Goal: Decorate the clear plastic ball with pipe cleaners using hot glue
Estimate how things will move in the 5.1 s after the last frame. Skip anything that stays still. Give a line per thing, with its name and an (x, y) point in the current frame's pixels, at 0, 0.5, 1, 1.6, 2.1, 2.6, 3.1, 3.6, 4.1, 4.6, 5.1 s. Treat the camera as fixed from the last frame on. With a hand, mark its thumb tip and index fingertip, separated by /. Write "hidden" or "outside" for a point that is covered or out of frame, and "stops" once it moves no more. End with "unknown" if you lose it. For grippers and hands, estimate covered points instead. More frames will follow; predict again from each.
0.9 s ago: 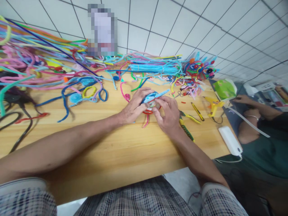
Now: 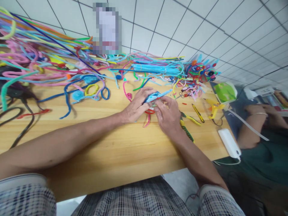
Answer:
right hand: (156, 107)/(153, 100) (158, 106)/(155, 100) (158, 106)/(155, 99) (158, 106)/(156, 99) (159, 106)/(156, 99) (159, 106)/(155, 98) (159, 107)/(157, 99) (164, 104)/(165, 104) (167, 104)/(167, 105) (169, 106)/(172, 106) (170, 106)/(172, 106)

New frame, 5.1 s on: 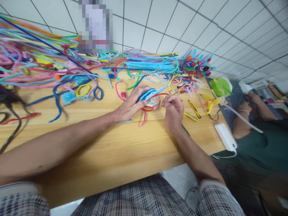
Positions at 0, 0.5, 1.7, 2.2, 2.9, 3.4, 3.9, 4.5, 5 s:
right hand: (165, 103)/(167, 103) (165, 104)/(168, 104) (169, 102)/(171, 100) (167, 102)/(172, 101) (165, 103)/(166, 101) (149, 111)/(146, 101) (149, 109)/(146, 99) (159, 104)/(158, 98) (159, 104)/(158, 95)

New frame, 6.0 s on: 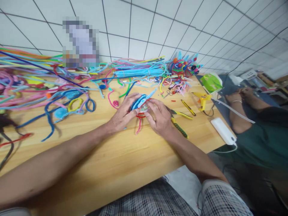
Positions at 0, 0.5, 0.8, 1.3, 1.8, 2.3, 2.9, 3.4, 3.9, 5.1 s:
clear plastic ball decorated with blue and red pipe cleaners: (141, 106) (142, 106) (142, 106) (142, 106) (143, 106) (137, 110) (135, 111) (137, 111) (137, 110) (140, 108)
right hand: (146, 113)/(144, 102) (144, 114)/(144, 102) (142, 115)/(142, 104) (143, 115)/(144, 102) (145, 113)/(147, 100) (139, 122)/(140, 106) (138, 123)/(139, 107) (140, 120)/(140, 107) (139, 120)/(138, 108) (144, 113)/(144, 104)

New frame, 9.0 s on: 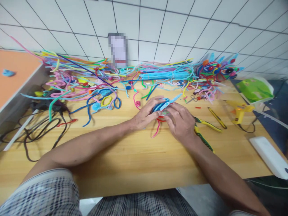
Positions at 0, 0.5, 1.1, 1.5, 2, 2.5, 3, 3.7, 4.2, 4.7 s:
left hand: (162, 114)/(168, 101) (162, 113)/(166, 101) (162, 113)/(164, 99) (161, 113)/(164, 99) (160, 110)/(162, 99) (163, 116)/(165, 99) (154, 101)/(156, 94) (163, 109)/(161, 95) (163, 113)/(164, 96) (162, 112)/(164, 96)
right hand: (165, 116)/(163, 107) (163, 118)/(164, 106) (164, 116)/(164, 106) (163, 116)/(163, 105) (177, 111)/(177, 101) (168, 117)/(168, 104) (183, 110)/(184, 101) (172, 116)/(177, 102) (164, 117)/(168, 102) (164, 117)/(166, 102)

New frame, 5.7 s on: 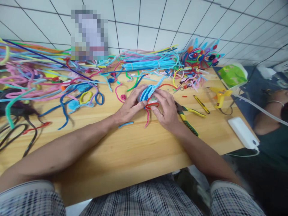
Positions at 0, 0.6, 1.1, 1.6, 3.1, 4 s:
yellow hot glue gun: (221, 94) (221, 94) (221, 94) (221, 94) (223, 95) (170, 107)
right hand: (151, 108)/(151, 92) (152, 107)/(152, 92) (153, 106)/(152, 92) (150, 108)/(148, 94) (214, 89)/(217, 98) (174, 113)/(171, 109)

